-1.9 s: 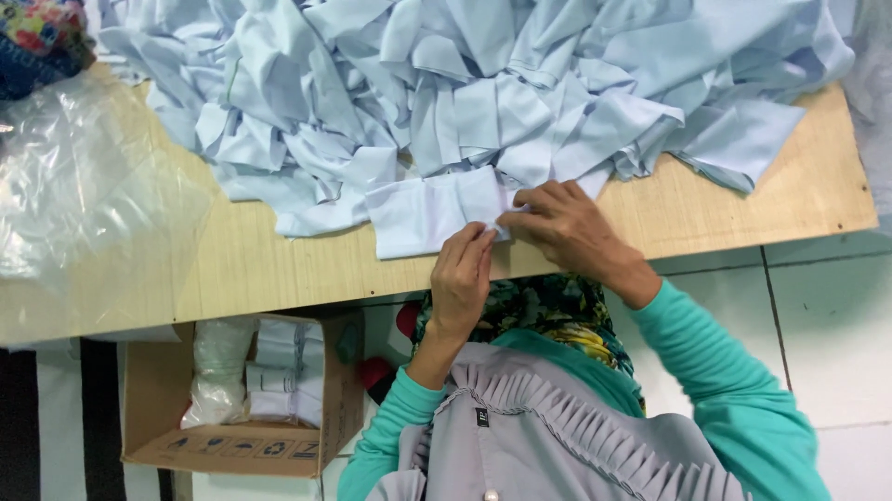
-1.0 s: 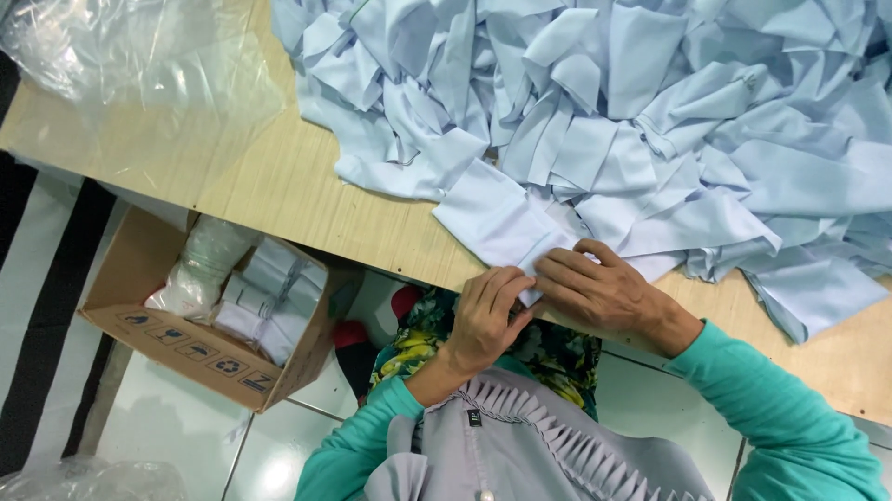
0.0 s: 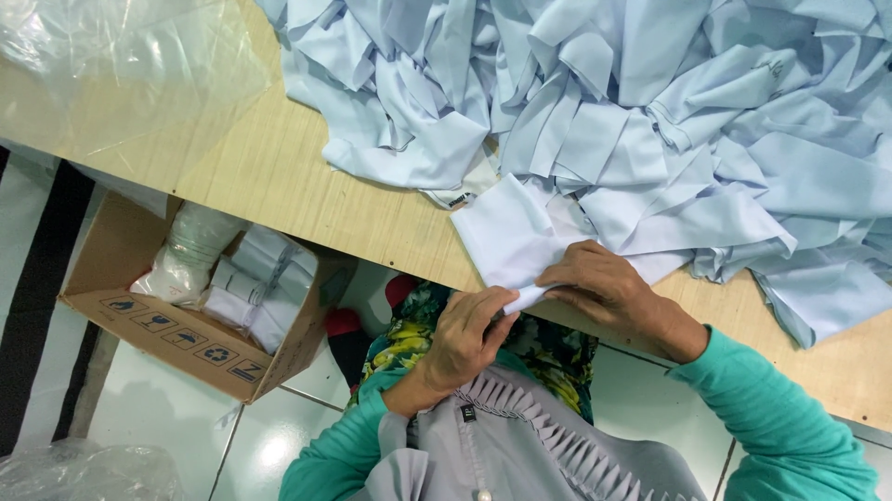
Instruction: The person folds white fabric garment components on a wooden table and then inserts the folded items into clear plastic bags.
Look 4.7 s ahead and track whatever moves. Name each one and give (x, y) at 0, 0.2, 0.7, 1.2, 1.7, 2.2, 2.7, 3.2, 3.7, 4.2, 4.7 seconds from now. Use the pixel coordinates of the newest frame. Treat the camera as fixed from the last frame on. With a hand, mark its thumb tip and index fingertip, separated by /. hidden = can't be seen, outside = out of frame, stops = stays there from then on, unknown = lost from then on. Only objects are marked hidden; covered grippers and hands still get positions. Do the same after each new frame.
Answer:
small folded white fabric piece: (516, 245) (518, 246) (522, 251) (527, 258) (536, 256) stops
left hand: (516, 310)/(518, 292) (516, 313)/(518, 295) (518, 321)/(520, 305) (522, 324)/(529, 309) (527, 324)/(532, 308) (526, 323)/(533, 309) (528, 323)/(534, 310) (529, 323)/(534, 310) (530, 322)/(534, 308) (528, 319)/(530, 300) (525, 306)/(527, 280)
right hand: (551, 291)/(539, 281) (547, 291)/(537, 281) (532, 224)/(563, 215) (542, 222)/(558, 230) (562, 210)/(561, 223) (563, 218)/(557, 237) (567, 215)/(578, 245) (563, 215)/(588, 233) (558, 231)/(581, 235) (560, 240)/(554, 237) (561, 282)/(570, 268)

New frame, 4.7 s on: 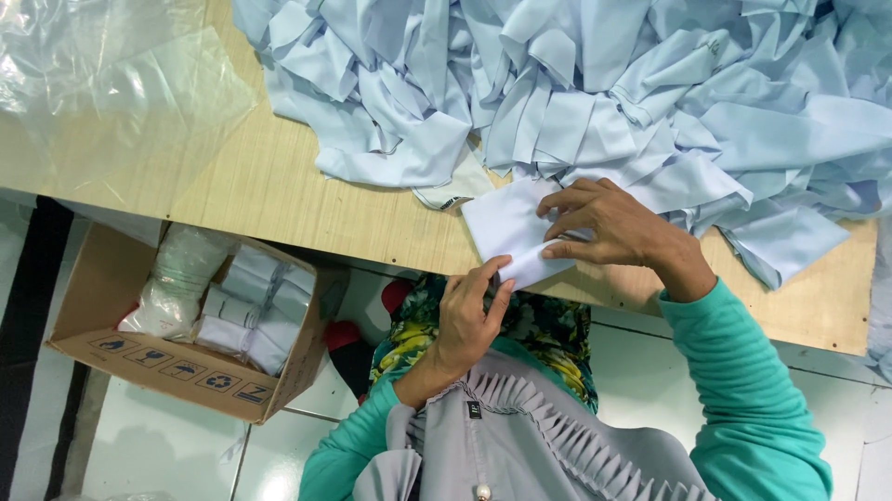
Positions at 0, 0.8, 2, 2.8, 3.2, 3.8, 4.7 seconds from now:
small folded white fabric piece: (519, 234) (520, 232) (524, 228) (525, 216) (532, 209) (538, 211) (500, 228)
left hand: (511, 282)/(509, 257) (497, 262)/(505, 243) (504, 265)/(500, 240) (495, 210)/(491, 199) (529, 235)/(517, 204) (528, 247)/(504, 195) (230, 169)/(203, 148)
right hand: (541, 255)/(547, 243) (535, 242)/(544, 235) (546, 266)/(540, 228) (541, 205)/(541, 197) (543, 205)/(541, 175) (551, 208)/(545, 196) (318, 161)/(299, 142)

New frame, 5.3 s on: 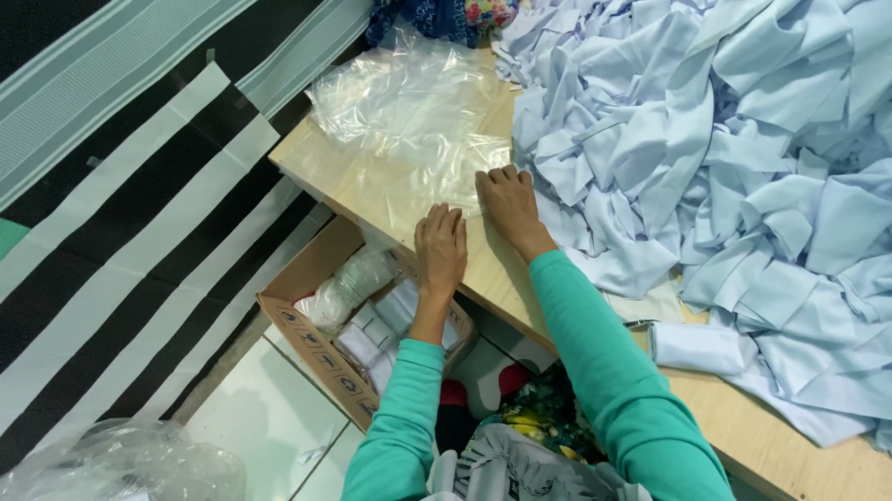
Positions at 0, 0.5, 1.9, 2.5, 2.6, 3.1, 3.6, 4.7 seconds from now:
small folded white fabric piece: (701, 348) (701, 348) (701, 348) (701, 348) (692, 379) (683, 377) (703, 385) (646, 345)
clear plastic bag: (439, 178) (444, 178) (568, 312) (565, 312) (563, 311) (556, 311) (565, 311) (567, 312)
left hand: (465, 219)/(460, 211) (467, 202)/(460, 194) (506, 337)/(512, 362) (604, 348)/(596, 330) (602, 342)/(594, 334) (607, 336)/(598, 332) (607, 326)/(599, 327) (616, 337)/(616, 333)
right hand: (485, 189)/(481, 181) (497, 201)/(495, 183) (623, 313)/(641, 262) (673, 347)/(668, 314) (675, 363)/(672, 331) (668, 372)/(667, 350) (685, 386)/(689, 363) (635, 348)/(641, 334)

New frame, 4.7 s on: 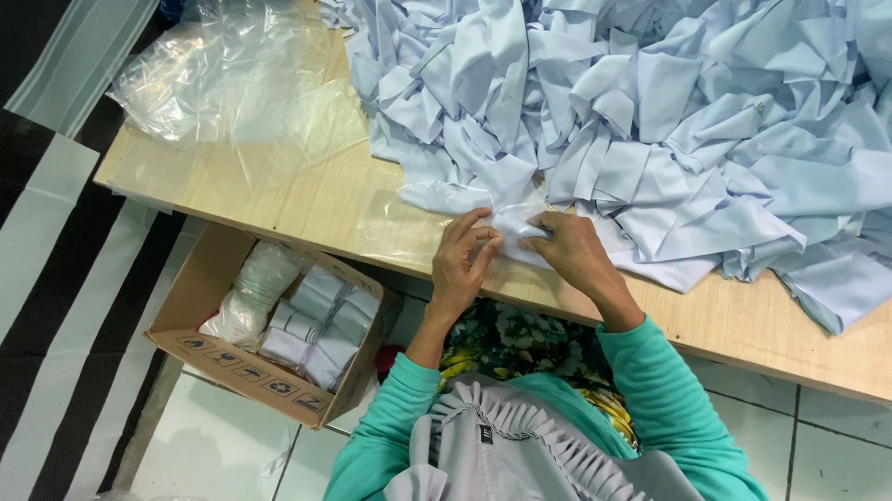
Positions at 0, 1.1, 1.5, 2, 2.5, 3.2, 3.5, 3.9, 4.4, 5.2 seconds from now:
small folded white fabric piece: (519, 234) (474, 217) (432, 216) (432, 213) (412, 196) (412, 189) (413, 188) (401, 181) (396, 177) (395, 174)
clear plastic bag: (439, 225) (433, 228) (424, 229) (424, 227) (420, 213) (425, 213) (421, 212) (417, 208) (427, 207) (424, 203)
left hand: (500, 238)/(500, 235) (523, 260)/(510, 214) (507, 251)/(502, 213) (503, 248)/(493, 204) (450, 219)/(453, 186) (404, 217)/(399, 210) (458, 233)/(468, 218) (452, 219)/(443, 197) (401, 207)/(379, 191) (356, 155)/(354, 160)
right hand: (525, 243)/(529, 230) (548, 196)/(528, 192) (515, 181)/(507, 166) (500, 229)/(512, 180) (496, 235)/(506, 181) (498, 232)/(507, 180) (494, 232)/(501, 180) (492, 232)/(497, 179) (492, 233)/(494, 181) (492, 227)/(483, 202)

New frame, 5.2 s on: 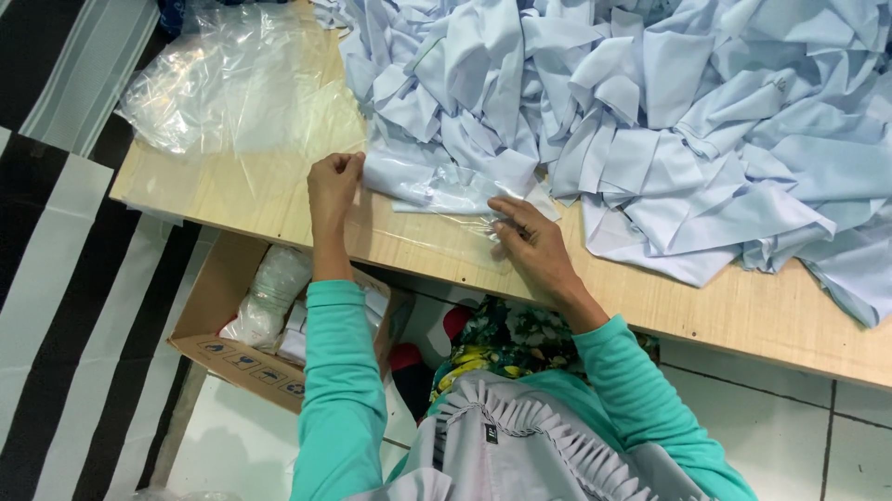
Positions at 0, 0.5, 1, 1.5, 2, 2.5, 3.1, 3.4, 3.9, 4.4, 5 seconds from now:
small folded white fabric piece: (399, 175) (350, 175) (337, 190) stops
clear plastic bag: (429, 203) (387, 196) (377, 217) stops
long white fabric panel: (634, 167) (634, 167) (634, 167) (655, 163) (698, 172) (647, 157) (623, 158) (616, 150) (652, 144) (623, 149) (652, 157)
left hand: (361, 156)/(360, 162) (304, 161)/(301, 161) (512, 136)/(523, 117) (637, 137)/(640, 130) (663, 172)/(663, 151) (610, 117)/(605, 153) (608, 131)/(593, 85) (531, 80)/(543, 58) (533, 73)/(535, 46) (522, 62)/(523, 78) (532, 121)/(529, 86)
right hand: (498, 225)/(489, 200) (540, 211)/(527, 194) (660, 139)/(713, 95) (690, 127)/(689, 111) (781, 128)/(771, 124) (672, 153)/(729, 99) (666, 160)/(723, 96) (705, 185)/(707, 105) (839, 121)/(823, 95) (696, 159)/(708, 137) (734, 189)/(773, 101)

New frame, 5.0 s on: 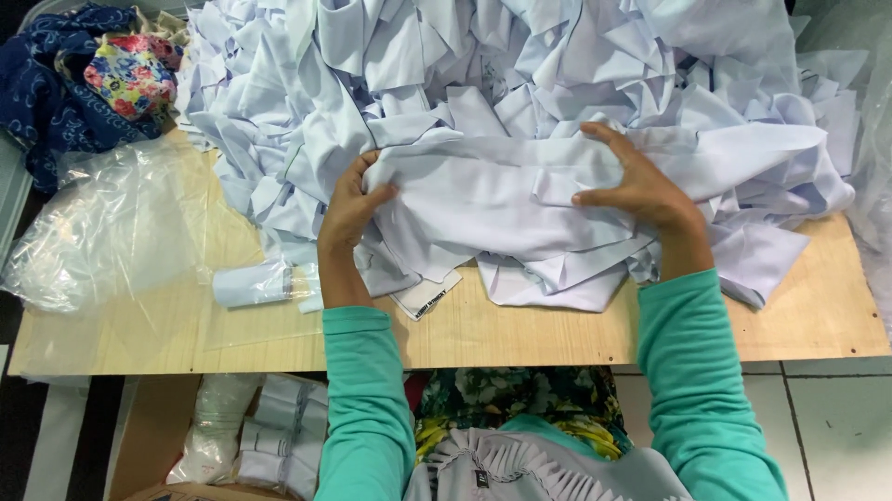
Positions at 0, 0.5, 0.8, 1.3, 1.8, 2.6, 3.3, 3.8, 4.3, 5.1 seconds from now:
long white fabric panel: (502, 195) (502, 190) (488, 198) (525, 199) (525, 203) (529, 276) (550, 320) stops
left hand: (399, 187)/(389, 158) (371, 155)/(365, 151) (373, 155)/(370, 159) (370, 156)/(369, 156) (409, 205)/(393, 190) (411, 298)/(406, 271) (429, 337)/(416, 354) (413, 313)/(396, 303) (425, 296)/(412, 290) (423, 293)/(414, 287)
right hand: (574, 205)/(580, 128) (630, 126)/(628, 109) (523, 198)/(538, 170) (736, 134)/(738, 96) (616, 175)/(638, 164) (666, 208)/(670, 202) (661, 319)/(673, 293) (687, 314)/(686, 285) (599, 311)/(602, 289) (601, 312)/(607, 303)

